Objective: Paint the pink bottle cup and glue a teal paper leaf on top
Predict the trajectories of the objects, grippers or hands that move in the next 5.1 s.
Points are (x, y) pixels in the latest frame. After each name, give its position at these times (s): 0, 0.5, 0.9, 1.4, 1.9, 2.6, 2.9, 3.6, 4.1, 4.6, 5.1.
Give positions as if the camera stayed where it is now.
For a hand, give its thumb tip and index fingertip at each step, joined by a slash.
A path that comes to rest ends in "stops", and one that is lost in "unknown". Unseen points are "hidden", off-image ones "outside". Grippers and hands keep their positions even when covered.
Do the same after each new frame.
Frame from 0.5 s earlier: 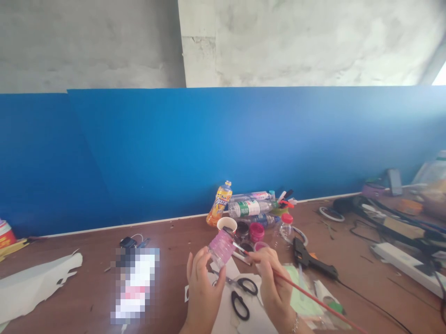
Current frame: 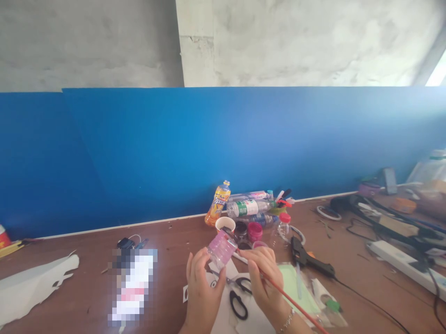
pink painted bottle cup: (221, 250) (222, 250) (222, 250) (219, 249) (217, 249) (214, 247) (212, 246) (208, 243) stops
red paintbrush: (276, 287) (275, 286) (281, 286) (284, 286) (272, 287) (266, 288) (282, 285) (266, 253) (266, 249) (296, 242) (231, 209)
left hand: (218, 267)/(209, 255) (218, 268)/(209, 255) (218, 267)/(209, 255) (216, 267)/(206, 254) (216, 267)/(204, 253) (212, 262)/(200, 255) (211, 259)/(199, 255) (204, 257)/(210, 253) stops
right hand: (252, 262)/(240, 256) (253, 262)/(240, 259) (256, 262)/(244, 261) (259, 262)/(247, 262) (251, 266)/(240, 260) (246, 268)/(235, 262) (250, 264)/(238, 263) (246, 245)/(241, 254) (250, 243)/(246, 251) (257, 227)/(256, 233) (240, 224)/(242, 224)

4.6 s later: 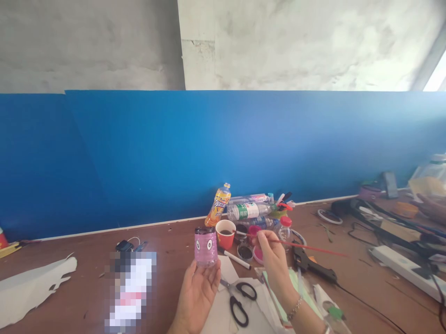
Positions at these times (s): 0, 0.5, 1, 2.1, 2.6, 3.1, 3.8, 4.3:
pink painted bottle cup: (206, 247) (205, 245) (206, 245) (212, 256) (205, 244) (203, 243) stops
red paintbrush: (296, 245) (231, 211) (235, 220) (238, 217) (245, 218) (245, 226) stops
left hand: (200, 260)/(209, 256) (201, 259)/(209, 255) (201, 260)/(208, 254) (202, 268)/(212, 262) (199, 260)/(206, 254) (198, 259)/(205, 255) (196, 255)/(201, 250) (201, 255)/(196, 248)
right hand: (257, 229)/(256, 236) (240, 227)/(242, 227) (227, 212)/(232, 225) (235, 208)/(238, 224) (236, 212)/(239, 226) (242, 249)/(248, 244) (218, 270)/(216, 271) unknown

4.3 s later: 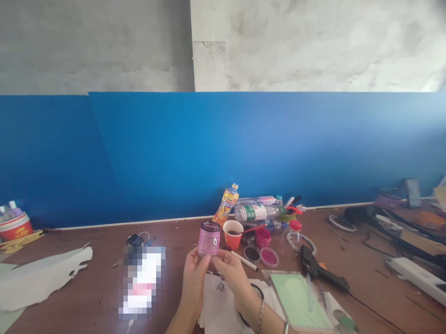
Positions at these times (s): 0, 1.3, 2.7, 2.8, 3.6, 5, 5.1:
plastic pack of colored paper: (298, 300) (298, 300) (298, 300) (298, 300) (289, 306) (220, 270) (220, 269)
black-handled scissors: (254, 299) (254, 299) (254, 288) (255, 286) (258, 300) stops
left hand: (208, 255)/(203, 247) (203, 257)/(199, 249) (222, 297)/(219, 278) (221, 296)/(219, 277) (221, 285)/(221, 271) (208, 272)/(208, 258) (207, 272)/(207, 258)

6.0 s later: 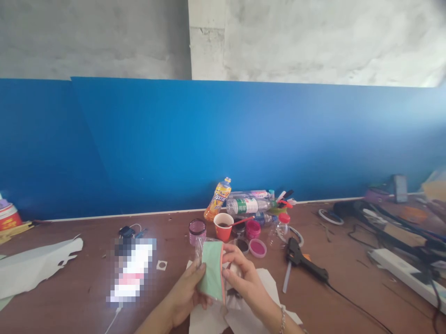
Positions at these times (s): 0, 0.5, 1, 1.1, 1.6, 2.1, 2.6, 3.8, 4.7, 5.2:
plastic pack of colored paper: (212, 270) (212, 270) (212, 268) (212, 268) (212, 268) (211, 265) (212, 266) (205, 270) (204, 281) (204, 282)
left hand: (209, 261)/(214, 261) (207, 262)/(214, 261) (207, 260)/(212, 256) (207, 261)/(213, 257) (207, 262)/(213, 257) (203, 257)/(204, 249) (203, 260)/(200, 245) (220, 284)/(179, 248) (212, 266)/(189, 246) (211, 265)/(189, 246)
right hand: (223, 270)/(220, 268) (224, 269)/(220, 266) (226, 267)/(232, 265) (227, 268)/(230, 266) (226, 268)/(230, 267) (228, 267)/(231, 267) (228, 266)/(233, 275) (222, 292)/(219, 290) (218, 283)/(220, 290) (220, 281)/(220, 290)

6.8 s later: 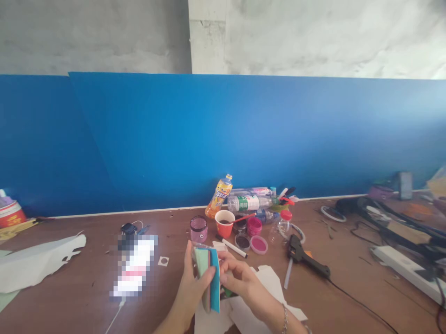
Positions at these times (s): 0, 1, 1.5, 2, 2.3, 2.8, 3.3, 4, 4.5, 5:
plastic pack of colored paper: (205, 276) (202, 269) (204, 265) (211, 306) (210, 310) (209, 312) (206, 315) (188, 303) (164, 304) (164, 304)
teal paper sheet: (215, 280) (218, 271) (223, 269) (216, 267) (219, 282) (219, 282) (218, 280) (195, 247) (212, 254) (222, 271)
left hand: (210, 261)/(188, 244) (205, 256)/(183, 241) (212, 270)/(196, 246) (220, 273)/(212, 289) (222, 274)/(212, 284) (224, 277)/(214, 285) (220, 272)/(214, 282) (180, 247)/(179, 244) (199, 254)/(198, 262) (204, 265)/(210, 274)
right hand: (220, 276)/(222, 284) (226, 268)/(229, 280) (226, 265)/(231, 277) (218, 275)/(224, 286) (221, 275)/(225, 281) (222, 274)/(226, 279) (219, 270)/(226, 277) (214, 294)/(203, 268) (232, 249)/(221, 258) (232, 266)/(226, 265)

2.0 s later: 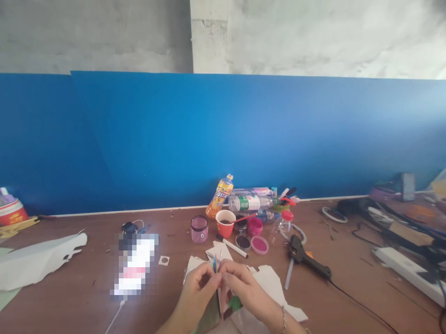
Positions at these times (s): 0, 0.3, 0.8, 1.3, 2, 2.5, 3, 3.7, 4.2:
plastic pack of colored paper: (211, 306) (210, 310) (209, 311) (206, 315) (189, 303) (165, 304) stops
teal paper sheet: (216, 267) (220, 282) (220, 282) (218, 280) (195, 247) (212, 253) (223, 271) (226, 279) (228, 282)
left hand: (221, 273)/(212, 289) (223, 274)/(213, 284) (225, 277)/(214, 285) (220, 272)/(214, 282) (181, 246)/(179, 243) (199, 254)/(198, 261) (205, 264)/(210, 273) (206, 285)/(225, 281) (223, 317)/(224, 309)
right hand: (219, 275)/(224, 286) (222, 275)/(225, 281) (223, 274)/(226, 279) (219, 270)/(226, 277) (214, 294)/(203, 267) (232, 249)/(221, 258) (232, 266)/(226, 265) (234, 271)/(230, 269) (243, 262)/(240, 272)

